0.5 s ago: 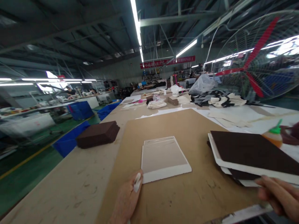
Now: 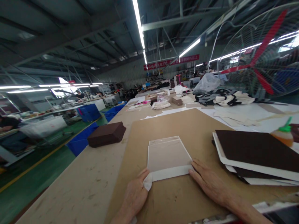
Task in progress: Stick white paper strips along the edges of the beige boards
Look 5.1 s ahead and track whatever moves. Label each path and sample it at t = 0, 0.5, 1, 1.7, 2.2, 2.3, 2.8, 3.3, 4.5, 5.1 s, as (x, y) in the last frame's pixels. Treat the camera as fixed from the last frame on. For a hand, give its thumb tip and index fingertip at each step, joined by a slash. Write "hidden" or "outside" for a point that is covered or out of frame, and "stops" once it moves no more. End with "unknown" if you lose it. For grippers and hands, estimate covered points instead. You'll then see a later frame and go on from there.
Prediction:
beige board with brown back: (169, 159) (177, 187) stops
bundle of white paper strips: (148, 184) (148, 194) (148, 209) (157, 199) (159, 187) (158, 186) (156, 198) (135, 206) (139, 202) (139, 202)
white paper strip: hidden hidden hidden hidden (171, 202) (173, 201) (199, 177) (185, 173) (168, 167) (170, 166)
right hand: (190, 172)/(190, 163) (224, 212)/(213, 189) (179, 198)/(171, 184) (172, 183)/(167, 181) (170, 173)/(173, 179) (173, 168)/(174, 176) (195, 152)/(195, 154) (166, 164)/(171, 165) (155, 169)/(152, 162) (185, 163)/(185, 162)

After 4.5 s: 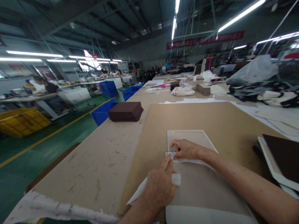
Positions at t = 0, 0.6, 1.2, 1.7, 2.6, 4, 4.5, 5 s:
beige board with brown back: (201, 190) (201, 190) (201, 190) (201, 190) (201, 190) (192, 184) (188, 172) (247, 142)
bundle of white paper strips: (156, 185) (157, 185) (170, 179) (170, 179) (170, 179) (164, 168) (158, 163) (152, 158)
white paper strip: (192, 161) (193, 160) (191, 157) (190, 157) (190, 157) (190, 156) (189, 155) (233, 121)
left hand: (170, 181)/(173, 161) (167, 178)/(172, 161) (166, 180)/(171, 161) (165, 180)/(171, 160) (165, 180)/(172, 161) (164, 170)/(168, 161) unknown
right hand: (176, 158)/(171, 149) (215, 163)/(213, 160) (216, 158)/(216, 154) (217, 157)/(217, 154) (216, 157)/(215, 158) outside/(201, 184) (201, 201)/(197, 186) outside

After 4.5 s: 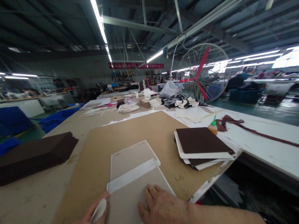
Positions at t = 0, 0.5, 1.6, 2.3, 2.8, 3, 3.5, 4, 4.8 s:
beige board with brown back: (133, 196) (158, 145) (192, 143) stops
beige board with brown back: (132, 158) (132, 158) (138, 197) stops
bundle of white paper strips: (93, 213) (83, 212) outside outside outside outside (105, 215) outside outside
white paper strip: (132, 175) (150, 132) (191, 132) stops
white paper strip: hidden hidden hidden hidden hidden outside (156, 163) (132, 172) (129, 172)
right hand: (144, 220)/(140, 206) (182, 160)/(172, 146) (172, 208)/(164, 184) (137, 205)/(134, 212) (128, 208)/(128, 208) (120, 221)/(128, 219) (146, 162)/(150, 167) (125, 171)/(128, 173) (123, 169)/(126, 171)

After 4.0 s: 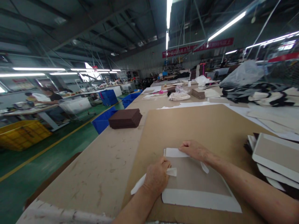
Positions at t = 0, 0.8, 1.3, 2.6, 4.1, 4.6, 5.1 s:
beige board with brown back: (194, 179) (194, 179) (194, 179) (194, 179) (197, 139) outside outside
white paper strip: (187, 154) (183, 152) (186, 152) (185, 151) (197, 131) hidden hidden
left hand: (166, 171)/(169, 170) (167, 169)/(169, 156) stops
right hand: (181, 149)/(183, 153) (177, 148)/(179, 150) (201, 150)/(202, 153) (187, 167)/(183, 151) (230, 169)/(223, 163) outside outside/(271, 191)

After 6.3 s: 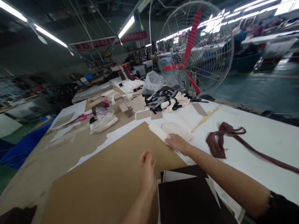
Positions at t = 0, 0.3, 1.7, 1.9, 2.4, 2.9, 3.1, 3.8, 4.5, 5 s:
beige board with brown back: (192, 202) (192, 202) outside outside (167, 194) (161, 194) (161, 198) (159, 198) (158, 199) (155, 195)
bundle of white paper strips: (161, 133) (170, 130) (172, 133) stops
stack of brown and beige boards: (192, 199) (197, 217) (201, 222) outside (171, 180) (166, 181) (167, 185) (165, 186) (164, 185) (160, 184)
left hand: (150, 154)/(149, 152) (157, 188)/(153, 188) (178, 216)/(166, 200) outside/(162, 203) (145, 203)/(135, 177) (146, 211)/(138, 180) (145, 214)/(135, 177) (146, 209)/(122, 174) (137, 211)/(133, 173) (123, 197)/(123, 170)
right hand: (165, 141)/(166, 143) (168, 133)/(169, 129) (209, 193)/(208, 183) (210, 201)/(209, 184) (185, 187)/(189, 159) (188, 186)/(190, 156) (191, 179)/(186, 163) (186, 188)/(179, 171) (184, 183)/(179, 165) (187, 176)/(178, 167)

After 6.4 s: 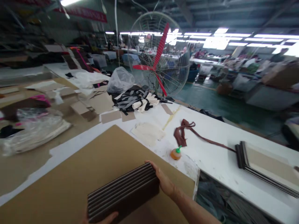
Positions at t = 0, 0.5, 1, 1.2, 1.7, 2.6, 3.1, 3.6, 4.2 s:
beige board with brown back: (128, 204) hidden hidden hidden (226, 162) (218, 157) (236, 150) (270, 162) (262, 161)
stack of brown and beige boards: (124, 194) (182, 188) (237, 183) (264, 177) (222, 157) (216, 154) (207, 151) (217, 151) (214, 151)

